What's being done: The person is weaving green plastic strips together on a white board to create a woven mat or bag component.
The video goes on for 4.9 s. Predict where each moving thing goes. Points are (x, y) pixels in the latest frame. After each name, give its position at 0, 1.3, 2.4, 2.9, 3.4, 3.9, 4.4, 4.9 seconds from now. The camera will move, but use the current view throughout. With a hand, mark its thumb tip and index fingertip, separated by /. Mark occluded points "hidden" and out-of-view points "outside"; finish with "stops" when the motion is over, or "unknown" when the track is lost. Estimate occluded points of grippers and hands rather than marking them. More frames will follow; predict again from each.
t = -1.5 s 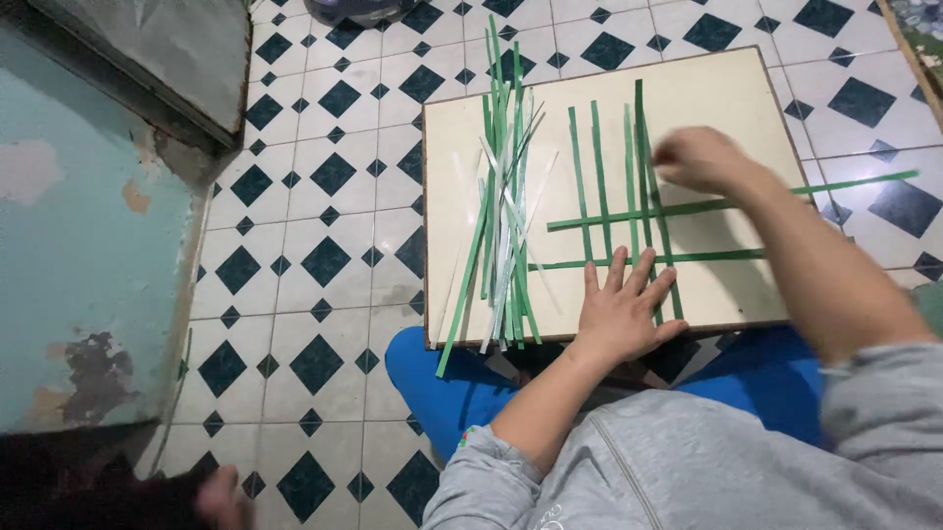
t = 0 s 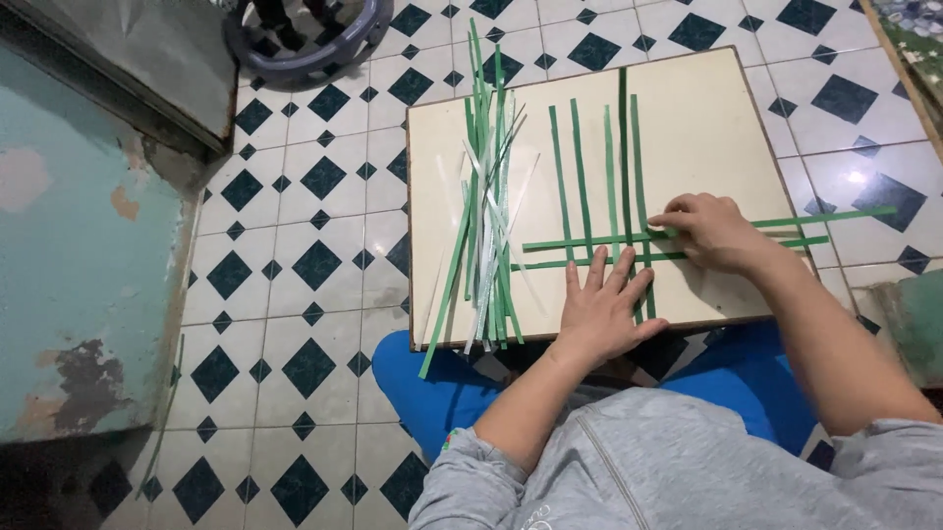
long green plastic strip: (710, 230) (715, 236) (709, 233) (711, 243) (711, 249) stops
right hand: (671, 237)/(655, 228) (611, 245)/(611, 245) (615, 249)/(617, 231) (614, 250)/(614, 242) (615, 251)/(615, 245) (616, 246)/(616, 241) (628, 254)/(622, 247) (643, 250)/(634, 240)

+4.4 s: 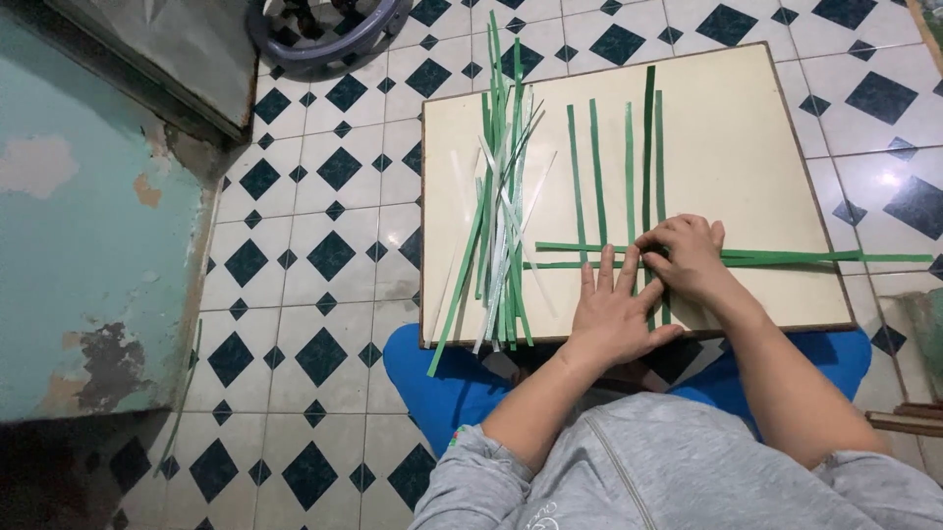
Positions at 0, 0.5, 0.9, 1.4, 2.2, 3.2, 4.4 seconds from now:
right hand: (642, 255)/(636, 248) (658, 252)/(649, 241) (678, 220)/(674, 206) (655, 227)/(661, 207) (688, 253)/(673, 240) (638, 238)/(631, 218) (617, 218)/(612, 211)

